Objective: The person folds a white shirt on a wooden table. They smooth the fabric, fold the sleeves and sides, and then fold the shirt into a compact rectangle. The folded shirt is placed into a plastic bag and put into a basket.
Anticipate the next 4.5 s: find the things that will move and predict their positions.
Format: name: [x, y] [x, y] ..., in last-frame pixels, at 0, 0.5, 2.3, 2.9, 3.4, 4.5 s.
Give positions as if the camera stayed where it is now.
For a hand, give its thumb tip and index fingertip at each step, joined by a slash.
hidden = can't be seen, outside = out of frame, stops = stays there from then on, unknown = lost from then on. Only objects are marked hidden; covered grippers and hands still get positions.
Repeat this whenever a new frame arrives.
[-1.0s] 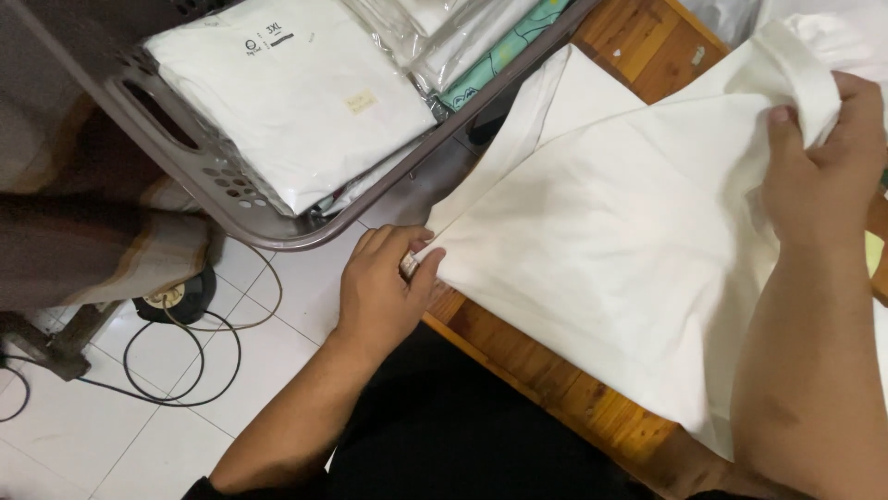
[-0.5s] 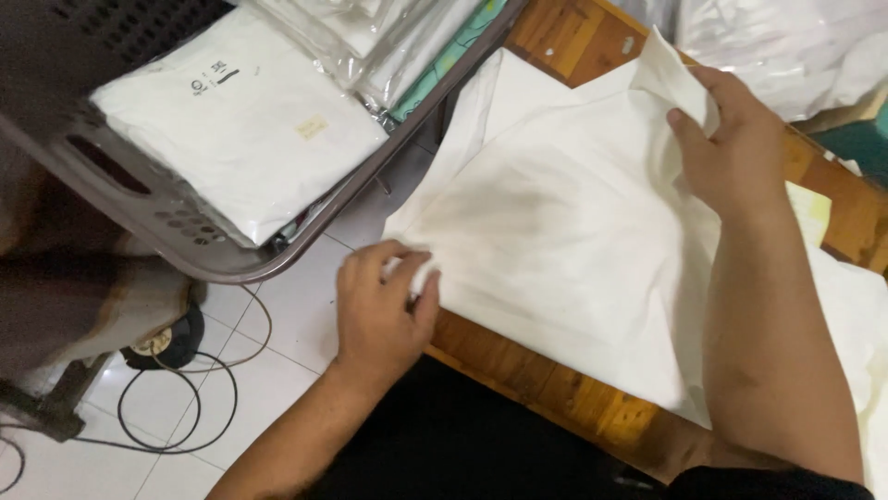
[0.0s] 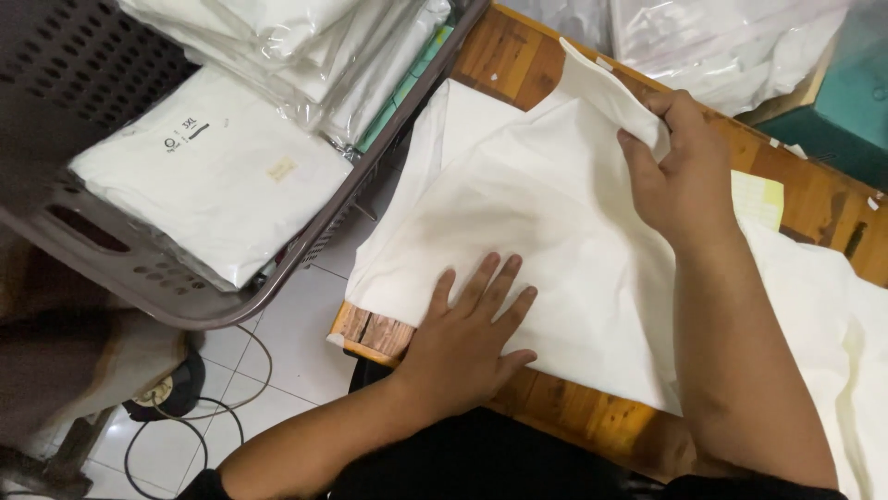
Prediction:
white shirt: [624, 285] [723, 305] [686, 315] [623, 286] [616, 288] [704, 368]
left hand: [530, 353]/[528, 290] [549, 248]/[577, 180] [595, 320]/[598, 278] [586, 382]/[613, 369] [575, 390]/[598, 379] outside
right hand: [629, 138]/[637, 114] [584, 262]/[578, 238] unknown

